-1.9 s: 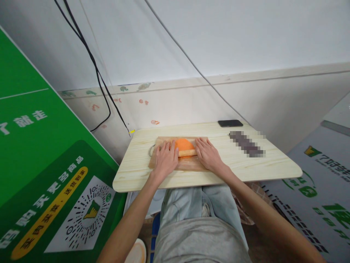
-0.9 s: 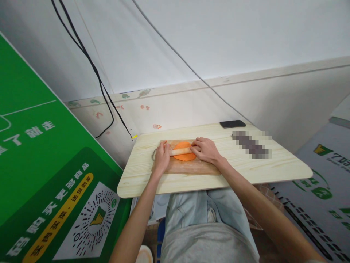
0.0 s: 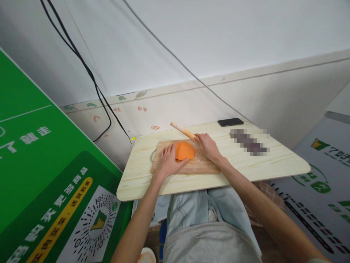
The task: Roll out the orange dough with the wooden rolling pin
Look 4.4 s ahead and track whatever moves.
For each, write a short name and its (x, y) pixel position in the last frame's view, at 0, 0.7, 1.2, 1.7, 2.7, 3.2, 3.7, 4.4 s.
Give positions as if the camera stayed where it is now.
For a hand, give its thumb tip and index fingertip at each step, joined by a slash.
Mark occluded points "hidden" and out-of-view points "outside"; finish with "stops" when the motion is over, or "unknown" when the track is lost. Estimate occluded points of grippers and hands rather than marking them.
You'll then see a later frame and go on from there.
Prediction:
left hand: (186, 158)/(178, 141) (186, 158)/(176, 137) (184, 158)/(180, 140) (185, 160)/(179, 140) (188, 163)/(182, 146) (185, 155)/(181, 142) (181, 147)/(182, 145) (180, 149)/(182, 146)

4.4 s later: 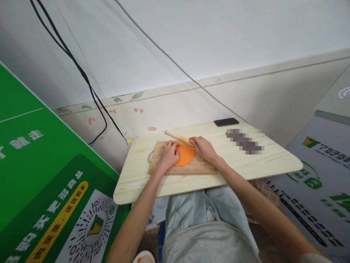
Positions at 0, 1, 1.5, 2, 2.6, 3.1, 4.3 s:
wooden rolling pin: (181, 139) (181, 139) (181, 140) (181, 139) (183, 155) (184, 159) (184, 155)
left hand: (177, 149)/(179, 147) (173, 149)/(178, 147) (175, 150)/(178, 149) (170, 147)/(173, 147) (170, 145)/(172, 144) (173, 152)/(173, 146) (170, 148)/(169, 142)
right hand: (191, 140)/(189, 141) (191, 141)/(189, 142) (191, 141)/(189, 142) (190, 141)/(188, 141) (190, 149)/(189, 151) (194, 152)/(193, 145) (191, 144)/(190, 137)

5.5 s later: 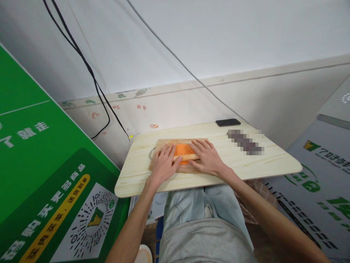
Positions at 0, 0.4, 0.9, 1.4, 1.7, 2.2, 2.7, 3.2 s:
wooden rolling pin: (185, 157) (185, 157) (185, 156) (185, 155) (185, 156) (183, 154) (183, 137) (185, 135)
left hand: (179, 156)/(177, 146) (182, 160)/(179, 148) (183, 161)/(178, 146) (180, 160)/(178, 149) (181, 161)/(178, 149) (176, 156)/(172, 140) (172, 153)/(170, 142) (183, 162)/(173, 143)
right hand: (189, 158)/(188, 144) (188, 160)/(187, 144) (187, 161)/(186, 145) (184, 161)/(186, 145) (184, 161)/(186, 145) (191, 154)/(187, 152) (192, 142)/(191, 140) (195, 141)/(193, 138)

